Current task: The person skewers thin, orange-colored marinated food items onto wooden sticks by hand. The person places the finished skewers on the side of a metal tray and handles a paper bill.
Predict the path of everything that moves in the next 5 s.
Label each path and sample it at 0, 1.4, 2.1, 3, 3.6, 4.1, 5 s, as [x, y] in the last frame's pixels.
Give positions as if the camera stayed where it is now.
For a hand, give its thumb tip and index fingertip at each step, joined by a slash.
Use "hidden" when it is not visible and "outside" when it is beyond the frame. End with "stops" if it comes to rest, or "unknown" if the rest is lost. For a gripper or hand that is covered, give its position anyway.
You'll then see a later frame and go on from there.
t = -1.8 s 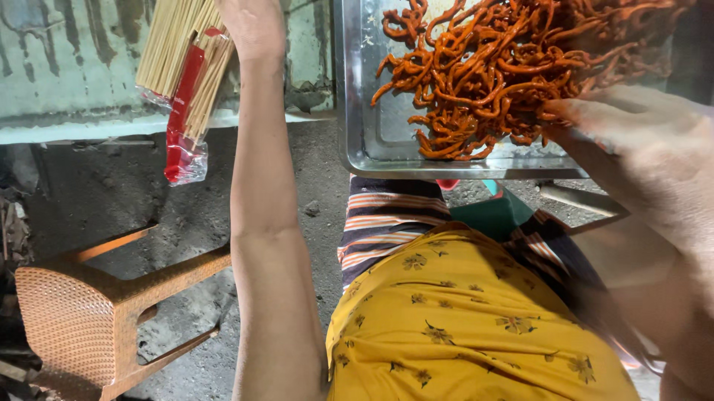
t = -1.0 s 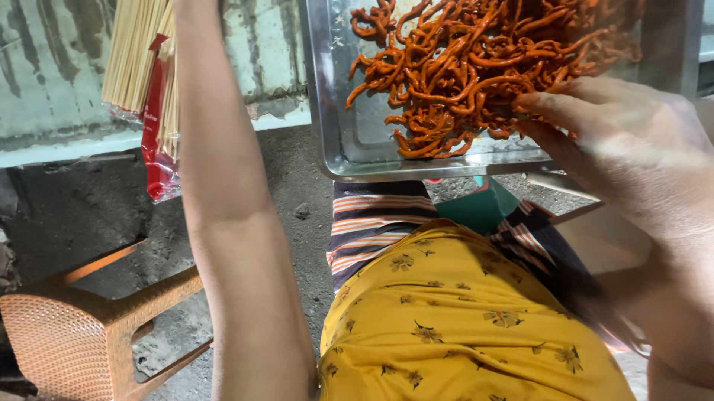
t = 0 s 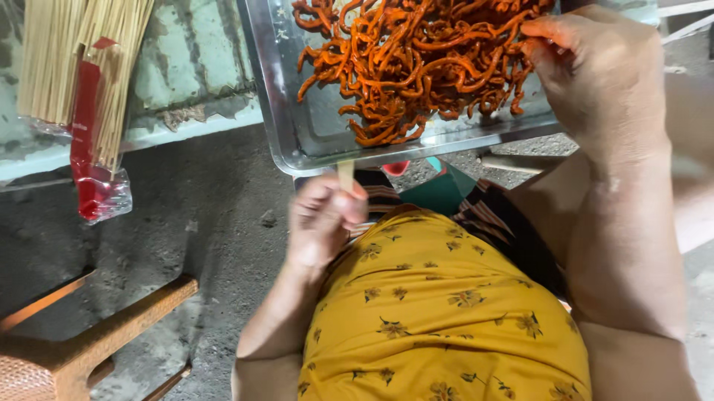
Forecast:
wooden skewer: [346, 178] [433, 188] [432, 192] [356, 67] [360, 54] [372, 64] [370, 67]
left hand: [345, 195]/[357, 194] [389, 211]/[398, 206] [391, 214]/[398, 210] [316, 151]/[320, 132] [328, 120]/[326, 104] [331, 134]/[331, 115] [326, 138]/[328, 124]
right hand: [541, 46]/[536, 33] [551, 49]/[558, 38] [467, 57]/[454, 44] [505, 45]/[470, 35] [523, 64]/[523, 33] [442, 57]/[450, 53] [433, 65]/[441, 55]

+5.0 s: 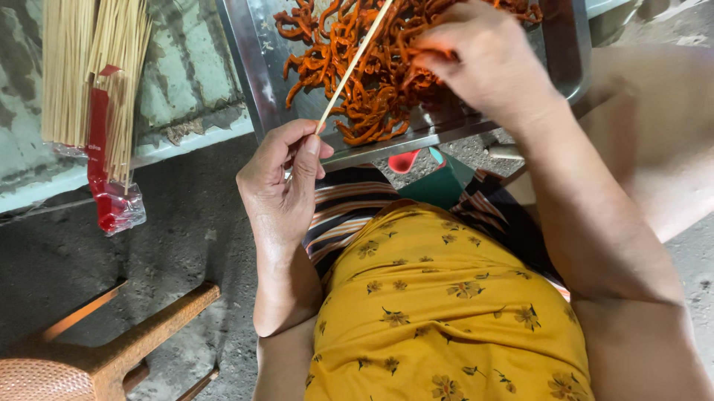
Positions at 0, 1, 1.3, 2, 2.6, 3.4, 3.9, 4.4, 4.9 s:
wooden skewer: [351, 69] [406, 99] [399, 96] [392, 96] [367, 127] [364, 126] [362, 129] [360, 132] [358, 134]
orange marinated food strand: [422, 65] [451, 62] [457, 46] [463, 31] [431, 45] [449, 41] [438, 46] [438, 44] [431, 61]
left hand: [315, 139]/[316, 126] [371, 147]/[373, 119] [363, 143]/[368, 112] [354, 150]/[365, 113] [355, 154]/[361, 122] [359, 141]/[357, 122] [356, 142]/[355, 122] [352, 149]/[355, 125] [350, 146]/[357, 122]
right hand: [417, 62]/[425, 52] [476, 31]/[464, 7] [486, 31]/[478, 2] [471, 24]/outside [437, 56]/[433, 33] [460, 45]/[455, 22] [455, 61]/[445, 37] [444, 68]/[442, 40] [454, 55]/[439, 54]

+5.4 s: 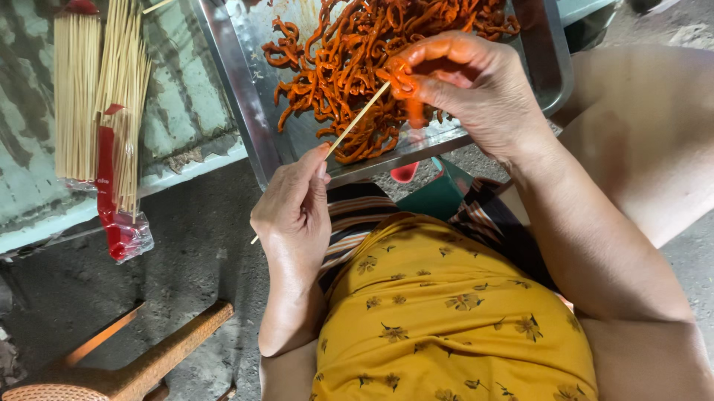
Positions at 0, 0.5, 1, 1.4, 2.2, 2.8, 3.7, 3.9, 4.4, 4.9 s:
wooden skewer: [334, 148] [334, 153] [332, 150] [338, 150] [350, 136] [347, 148] [336, 154] [339, 152] [347, 163] [330, 158]
orange marinated food strand: [404, 82] [414, 81] [411, 86] [411, 88] [392, 76] [404, 79] [405, 90] [405, 86] [421, 111] [402, 96]
left hand: [323, 166]/[321, 146] [327, 166]/[327, 147] [325, 161]/[323, 143] [335, 161]/[329, 144] [338, 160]/[332, 141] [343, 162]/[338, 146] [335, 165]/[331, 144] [337, 164]/[334, 144] [341, 171]/[341, 156] [326, 166]/[323, 154]
right hand: [413, 86]/[407, 59] [442, 61]/[437, 46] [436, 76]/[437, 57] [435, 82]/[434, 60] [447, 68]/[413, 89] [449, 56]/[435, 44] [444, 81]/[446, 61] [441, 81]/[442, 62] [465, 84]/[418, 60] [436, 75]/[437, 57]

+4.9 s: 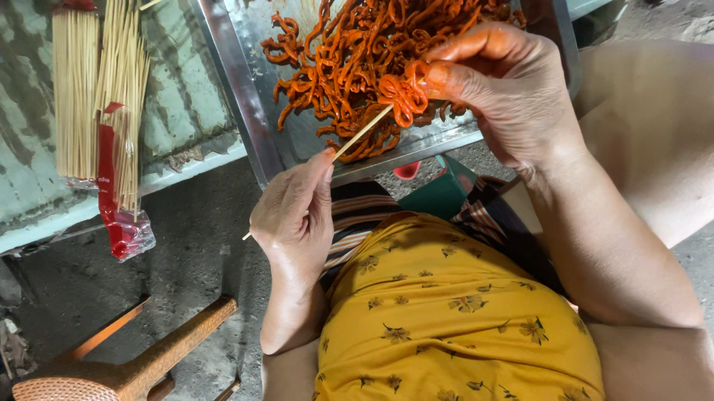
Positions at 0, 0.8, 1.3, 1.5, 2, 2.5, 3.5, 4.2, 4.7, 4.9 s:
wooden skewer: [332, 158] [337, 162] [357, 149] [364, 144] [381, 141] [372, 128] [322, 91] [307, 84] [295, 96] [261, 113]
orange marinated food strand: [405, 95] [406, 90] [417, 79] [418, 70] [427, 65] [383, 113] [319, 108] [308, 97] [296, 115] [265, 124]
orange marinated food strand: hidden hidden hidden hidden hidden hidden hidden hidden [453, 82] [451, 62]
left hand: [328, 166]/[325, 154] [344, 170]/[335, 156] [354, 158]/[348, 143] [358, 159]/[354, 139] [368, 165]/[367, 142] [359, 159]/[355, 141] [312, 148]/[308, 138] [306, 142]/[302, 135] [295, 161]/[293, 154] [271, 167]/[271, 159]
right hand: [441, 72]/[441, 54] [443, 80]/[447, 62] [467, 49]/[446, 36] [446, 55]/[433, 39] [452, 52]/[431, 45] [436, 91]/[415, 62] [457, 119]/[461, 101] [447, 134]/[458, 120] [467, 90]/[471, 77] [467, 68]/[468, 54]

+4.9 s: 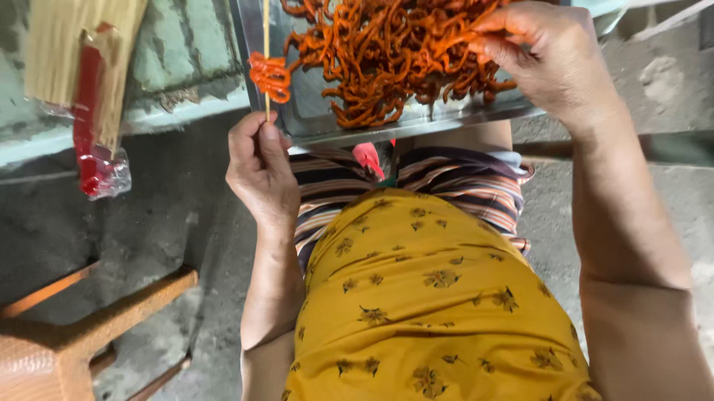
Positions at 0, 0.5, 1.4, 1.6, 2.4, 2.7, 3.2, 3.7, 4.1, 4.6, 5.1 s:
wooden skewer: [267, 65] [299, 74] [376, 101] [378, 103] [373, 107] [379, 102] [369, 100] [377, 107] [378, 110] [374, 106] [372, 114]
orange marinated food strand: [269, 77] [293, 92] [364, 114] [365, 116] [360, 120] [367, 115] [356, 115] [364, 118] [364, 120] [360, 118] [357, 124]
orange marinated food strand: [463, 45] [452, 43] [450, 63] [448, 68] [447, 64] [441, 61] [449, 45] [455, 49] [459, 56] [457, 45] [452, 61]
left hand: [269, 125]/[270, 116] [278, 132]/[278, 123] [336, 145]/[331, 132] [338, 145]/[334, 132] [329, 154]/[329, 132] [340, 148]/[335, 133] [332, 143]/[326, 130] [337, 147]/[333, 131] [334, 153]/[333, 131] [332, 151]/[329, 132] [326, 156]/[326, 135]
right hand: [477, 53]/[480, 38] [461, 45]/[463, 32] [464, 44]/[454, 39] [461, 44]/[451, 39] [459, 53]/[457, 47] [445, 62]/[449, 30] [490, 47]/[497, 28] [481, 41]/[484, 27] [480, 51]/[486, 34] [489, 36]/[473, 27] [481, 48]/[470, 36]

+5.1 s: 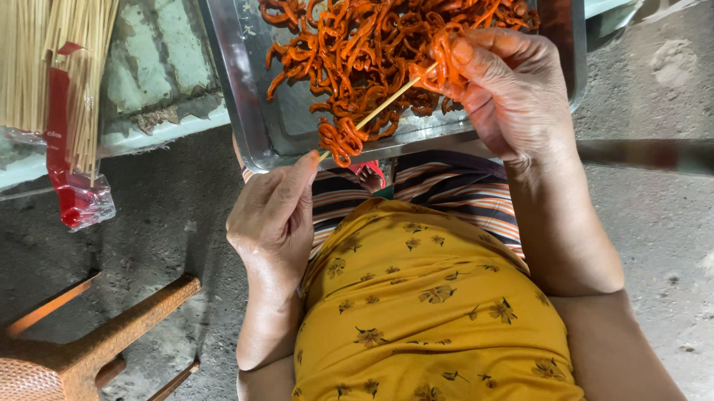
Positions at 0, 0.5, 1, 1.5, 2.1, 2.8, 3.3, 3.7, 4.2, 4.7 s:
wooden skewer: [357, 128] [355, 124] [356, 115] [363, 121] [363, 122] [366, 120] [368, 115] [381, 99] stops
orange marinated food strand: [341, 139] [338, 136] [346, 130] [351, 133] [350, 135] [353, 133] [356, 125] stops
orange marinated food strand: [442, 65] [426, 77] [416, 51] [424, 60] [423, 60] [426, 63] [420, 66] [377, 101] [380, 96] [375, 102]
left hand: [310, 174]/[307, 156] [308, 162]/[303, 147] [319, 162]/[313, 149] [327, 165]/[321, 152] [329, 168]/[319, 153] [326, 167]/[321, 149] [328, 165]/[326, 144] [336, 158]/[334, 138] [342, 153]/[334, 140] [341, 158]/[335, 149]
right hand: [472, 50]/[460, 37] [453, 72]/[455, 64] [475, 62]/[431, 53] [469, 48]/[466, 24] [443, 60]/[459, 37] [456, 54]/[457, 38] [443, 57]/[425, 43] [393, 89]/[382, 84] [385, 114]/[385, 84] [373, 125]/[375, 81]

